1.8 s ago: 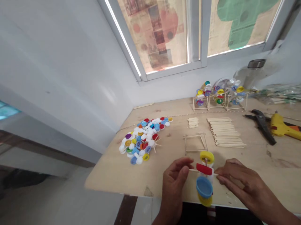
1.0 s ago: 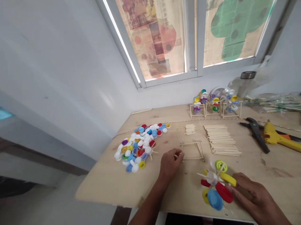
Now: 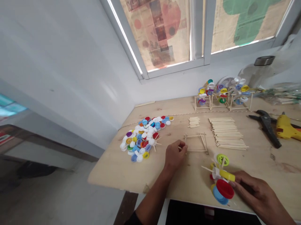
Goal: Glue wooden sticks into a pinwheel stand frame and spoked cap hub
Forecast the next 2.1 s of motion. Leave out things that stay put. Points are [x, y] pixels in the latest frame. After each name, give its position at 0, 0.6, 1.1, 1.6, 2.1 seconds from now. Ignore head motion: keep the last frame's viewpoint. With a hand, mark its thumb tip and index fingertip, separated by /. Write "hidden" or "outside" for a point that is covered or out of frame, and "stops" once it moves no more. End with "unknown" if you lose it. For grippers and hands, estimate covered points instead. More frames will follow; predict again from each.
wooden stick stand frame: [196, 143] [195, 143] [194, 143] [191, 144] [173, 135]
left hand: [185, 147]/[186, 149] [184, 147]/[185, 150] [183, 147]/[185, 150] [181, 147]/[182, 149] [162, 134]/[162, 138]

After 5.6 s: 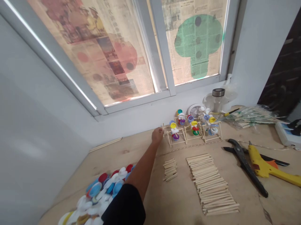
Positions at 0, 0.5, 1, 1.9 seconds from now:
left hand: [163, 132]/[164, 132] [167, 139]/[170, 135] outside outside

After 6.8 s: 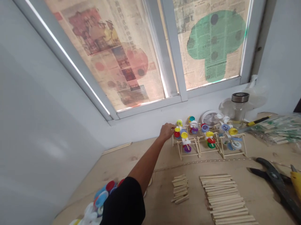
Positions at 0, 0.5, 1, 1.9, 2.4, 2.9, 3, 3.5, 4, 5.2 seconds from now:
left hand: [174, 131]/[176, 131] [168, 129]/[171, 128] outside outside outside outside outside unknown

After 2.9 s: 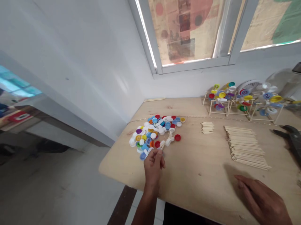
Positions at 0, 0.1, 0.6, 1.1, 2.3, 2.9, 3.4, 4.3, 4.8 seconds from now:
white cap hub with stick spokes: [169, 141] [174, 144] [206, 168] [208, 172] [218, 179] [229, 179] [233, 167] [233, 168] [233, 170]
left hand: [163, 151]/[162, 156] [168, 153]/[167, 159] [198, 174]/[198, 184] [203, 176]/[204, 180] [221, 187]/[217, 177] [231, 185]/[226, 176] [231, 169]/[231, 165] [231, 171]/[231, 168] [232, 172]/[231, 168]
right hand: [241, 188]/[238, 180] [242, 188]/[238, 181] [225, 175]/[217, 165] [215, 179]/[209, 170] [228, 194]/[220, 176] [239, 195]/[232, 181] [243, 181]/[237, 168] [237, 167]/[230, 162] [277, 161]/[268, 155]

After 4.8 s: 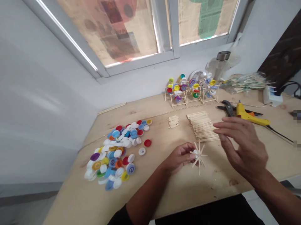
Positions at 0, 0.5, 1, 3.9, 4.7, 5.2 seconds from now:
white cap hub with stick spokes: [198, 154] [197, 153] [197, 153] [190, 148] [190, 148] [187, 140]
yellow hot glue gun: [247, 116] [247, 116] [247, 116] hidden [222, 163] [217, 153]
left hand: [197, 158]/[196, 152] [194, 157]/[196, 150] [195, 157]/[196, 150] [189, 153]/[189, 144] [190, 153]/[189, 145] [185, 144]/[185, 136]
right hand: [220, 136]/[214, 134] [225, 162]/[222, 162] [254, 122]/[252, 117] unknown

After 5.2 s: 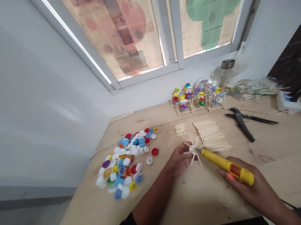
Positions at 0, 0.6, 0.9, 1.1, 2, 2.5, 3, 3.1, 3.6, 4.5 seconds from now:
white cap hub with stick spokes: [194, 150] [172, 129] [173, 130] stops
yellow hot glue gun: [226, 166] [199, 123] [197, 128] [196, 130] [196, 135] stops
left hand: [193, 155]/[192, 146] [169, 131]/[170, 128] [171, 132]/[171, 127] [171, 132]/[170, 127] [174, 133]/[173, 127] stops
right hand: [221, 172]/[221, 171] [194, 131]/[195, 129] [192, 135]/[193, 131] [191, 138]/[191, 133] [191, 141]/[195, 140] [192, 141]/[197, 141] [192, 141]/[197, 141] [193, 140]/[197, 140] [193, 141]/[196, 140] [192, 142]/[197, 143]

